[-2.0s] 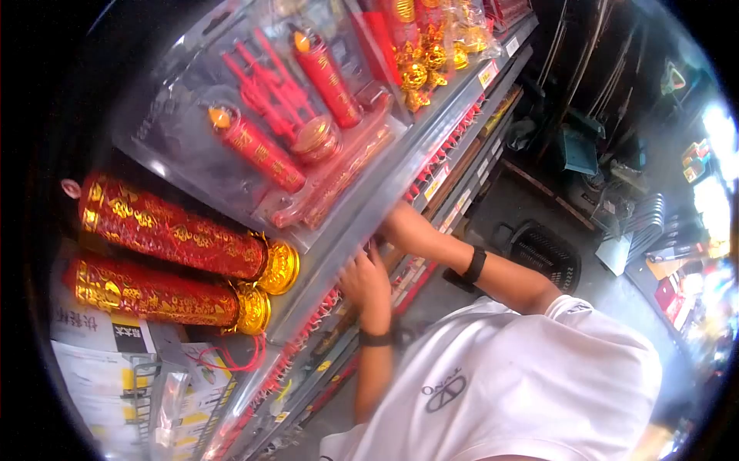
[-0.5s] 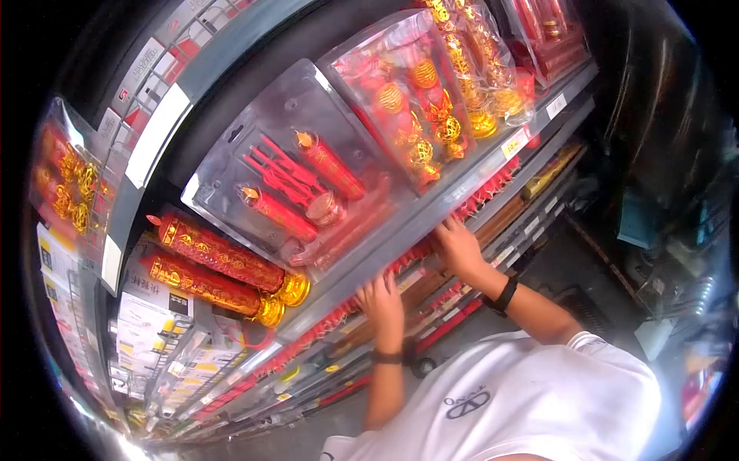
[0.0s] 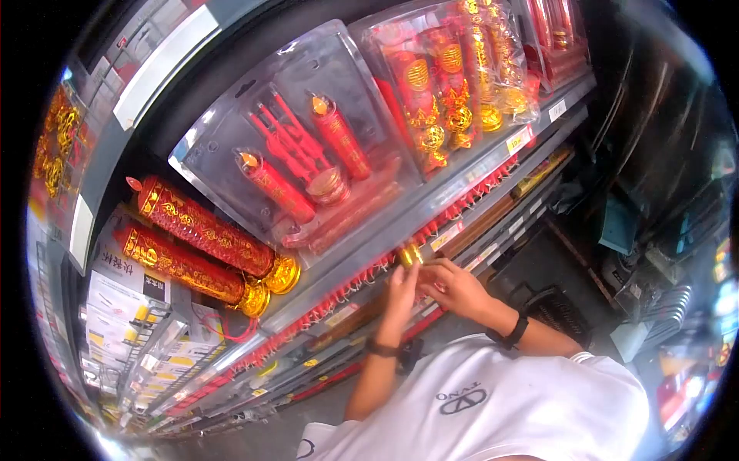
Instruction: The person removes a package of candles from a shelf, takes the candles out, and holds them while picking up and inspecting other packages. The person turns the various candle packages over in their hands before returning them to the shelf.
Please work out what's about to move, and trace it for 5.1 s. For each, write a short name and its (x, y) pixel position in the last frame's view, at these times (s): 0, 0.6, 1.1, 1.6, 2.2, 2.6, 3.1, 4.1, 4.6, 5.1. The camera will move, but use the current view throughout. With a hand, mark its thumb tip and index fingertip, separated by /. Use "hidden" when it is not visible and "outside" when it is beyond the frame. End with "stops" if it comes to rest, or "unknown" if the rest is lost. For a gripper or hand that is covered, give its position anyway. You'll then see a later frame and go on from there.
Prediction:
red and gold twin candle pack: (410, 255) (391, 298) (395, 310) (407, 317) (425, 309) (437, 292) (430, 293) (430, 293) (437, 291) (423, 300)
red and gold twin candle pack: hidden hidden (429, 237) (434, 236) (453, 264) (457, 285) (455, 282) (451, 282) (446, 278) (454, 275)
left hand: (415, 264)/(421, 266) (395, 312)/(395, 304) (395, 322)/(392, 308) (405, 331)/(403, 313) (419, 324)/(414, 300) (433, 307)/(425, 286) (433, 305)/(428, 292) (422, 299)/(426, 290) (437, 298)/(432, 286) (429, 300)/(426, 296)
right hand: (428, 288)/(425, 270) (425, 239)/(432, 215) (438, 255)/(439, 232) (443, 249)/(442, 228) (465, 279)/(457, 275) (454, 307)/(444, 293) (458, 305)/(448, 293) (458, 300)/(448, 289) (457, 292)/(446, 273) (465, 291)/(467, 267)

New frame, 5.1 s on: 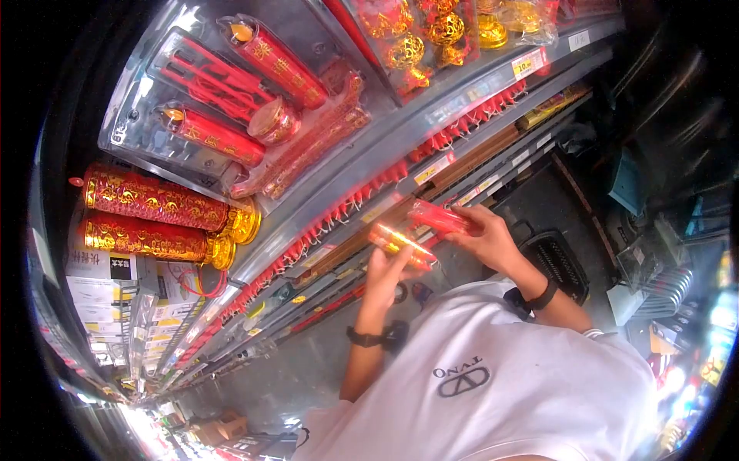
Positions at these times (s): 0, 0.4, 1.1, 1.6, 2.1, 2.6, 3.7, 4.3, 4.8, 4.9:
red and gold twin candle pack: (402, 245) (405, 240) (410, 231) (407, 224) (407, 246) (399, 249) (420, 207) (383, 191) stops
red and gold twin candle pack: (439, 218) (439, 225) (442, 214) (439, 218) (475, 216) (485, 230) (467, 211) (465, 213) (454, 219) (455, 220)
left hand: (408, 247)/(406, 239) (421, 256)/(410, 237) (412, 248)/(395, 239) (415, 248)/(402, 236) (403, 266)/(425, 242) (394, 271)/(423, 249) (417, 220)/(419, 202) (379, 211)/(386, 202) (381, 218)/(383, 216) (387, 222)/(383, 219)
right hand: (450, 238)/(455, 209) (457, 217)/(449, 225) (454, 233)/(450, 223) (456, 231)/(448, 229) (484, 227)/(454, 225) (491, 240)/(457, 246) (485, 224)/(474, 216) (481, 225)/(471, 218) (470, 228)/(461, 222) (470, 227)/(462, 222)

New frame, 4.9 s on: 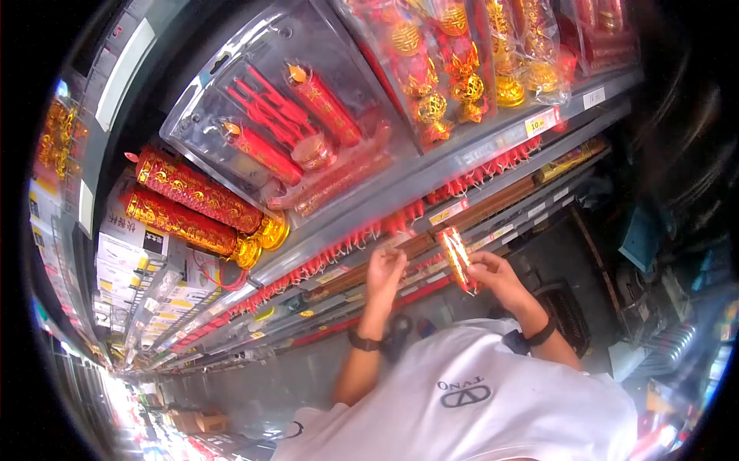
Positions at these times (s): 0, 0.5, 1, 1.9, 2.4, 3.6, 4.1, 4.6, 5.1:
red and gold twin candle pack: (396, 224) (396, 223) (387, 225) hidden hidden (409, 210) (409, 210) (409, 210) hidden
red and gold twin candle pack: (458, 259) (454, 260) (441, 256) (409, 217) hidden hidden hidden hidden hidden
left hand: (399, 253)/(395, 250) (405, 234)/(389, 216) (393, 228)/(373, 214) (378, 240)/(368, 228) (358, 241)/(339, 231) (392, 226)/(376, 217) (394, 217)/(381, 209) (404, 221)/(387, 205) (411, 236)/(409, 221)
right hand: (470, 268)/(465, 262) (467, 268)/(462, 264) (452, 261)/(450, 259) (395, 221)/(402, 207) (389, 228)/(386, 208) (457, 220)/(463, 195) (450, 197)/(469, 178) (447, 189)/(472, 166) (454, 189)/(465, 172)

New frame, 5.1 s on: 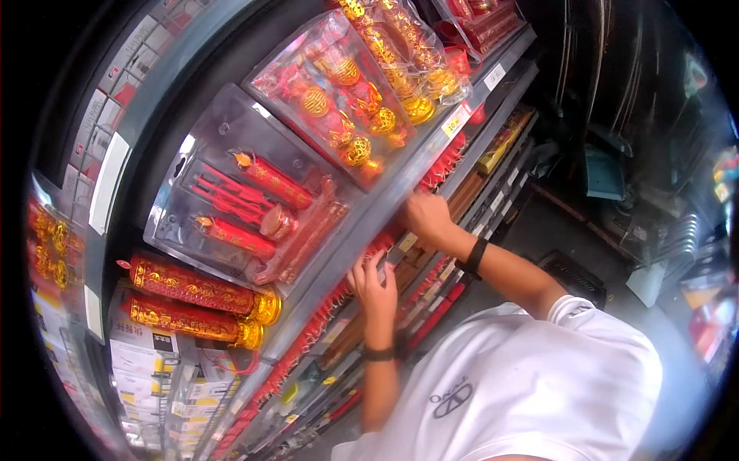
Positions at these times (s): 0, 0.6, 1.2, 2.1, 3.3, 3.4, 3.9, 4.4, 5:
red and gold twin candle pack: hidden hidden (397, 247) (376, 298) (413, 273) (412, 273) (407, 285) stops
red and gold twin candle pack: hidden hidden hidden hidden (439, 258) (436, 263) (422, 276) (416, 278) (416, 278)
left hand: (386, 265)/(380, 253) (401, 257)/(408, 254) (393, 256)/(404, 252) (378, 321)/(381, 310) (411, 294)/(414, 280) (410, 295)/(413, 280) (407, 303)/(408, 290) (403, 306)/(402, 291) (408, 310)/(404, 292)
right hand: (409, 212)/(412, 194) (407, 235)/(421, 224) (419, 241)/(419, 235) (409, 207)/(409, 184) (454, 262)/(442, 258) (450, 269)/(436, 262) (437, 283)/(423, 275) (431, 283)/(417, 275) (430, 285)/(418, 274)

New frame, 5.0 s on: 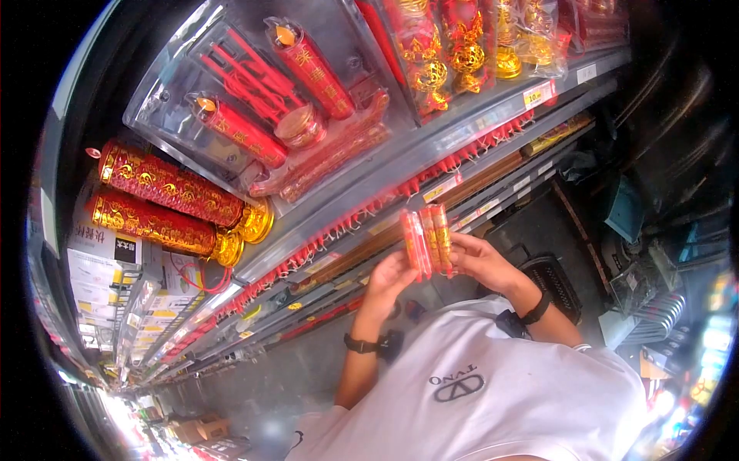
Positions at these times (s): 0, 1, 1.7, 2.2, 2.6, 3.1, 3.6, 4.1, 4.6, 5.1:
red and gold twin candle pack: (416, 243) (404, 256) (402, 251) (405, 252) (409, 252) (402, 252) (395, 255) (401, 255) (391, 252) (386, 240)
red and gold twin candle pack: (436, 240) (433, 241) (431, 242) (451, 221) (449, 220) (437, 262) (436, 266) (439, 244) (436, 243) (431, 244)
left hand: (416, 272)/(416, 249) (412, 259)/(408, 248) (416, 272)/(407, 246) (419, 275)/(411, 249) (421, 274)/(412, 247) (417, 276)/(408, 247) (400, 271)/(401, 250) (411, 285)/(407, 246) (401, 278)/(398, 251) (393, 266)/(380, 240)
right hand: (451, 255)/(438, 235) (446, 257)/(434, 240) (446, 253)/(432, 238) (451, 244)/(462, 216) (456, 243)/(464, 216) (451, 242)/(448, 244) (450, 243)/(450, 256) (459, 236)/(452, 234) (460, 238)/(447, 237) (448, 258)/(437, 246)

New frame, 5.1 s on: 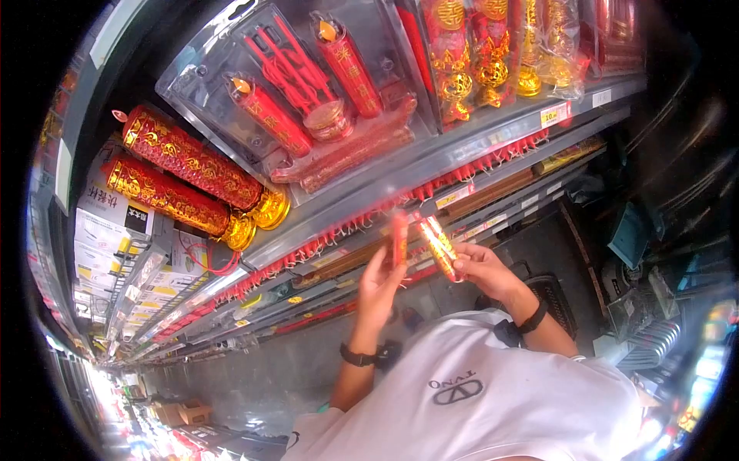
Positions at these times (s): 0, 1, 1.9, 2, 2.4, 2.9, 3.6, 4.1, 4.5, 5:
red and gold twin candle pack: (398, 240) (392, 251) (432, 241) (439, 240) (442, 206) (435, 192) (424, 190) (408, 197) hidden hidden
red and gold twin candle pack: (440, 248) (449, 238) (463, 232) (474, 231) (505, 232) (513, 236) (511, 244) (486, 249) (430, 206) hidden
left hand: (403, 265)/(392, 239) (403, 266)/(397, 252) (434, 262)/(426, 246) (437, 256)/(429, 241) (443, 218)/(434, 203) (441, 207)/(424, 193) (434, 200)/(407, 184) (415, 206)/(389, 195) (399, 205)/(392, 200) (400, 206)/(394, 197)
right hand: (456, 263)/(446, 250) (457, 254)/(451, 243) (470, 253)/(461, 246) (480, 251)/(471, 243) (511, 249)/(502, 243) (522, 254)/(511, 248) (519, 258)/(508, 250) (490, 263)/(484, 254) (433, 217)/(432, 203) (411, 205)/(417, 193)

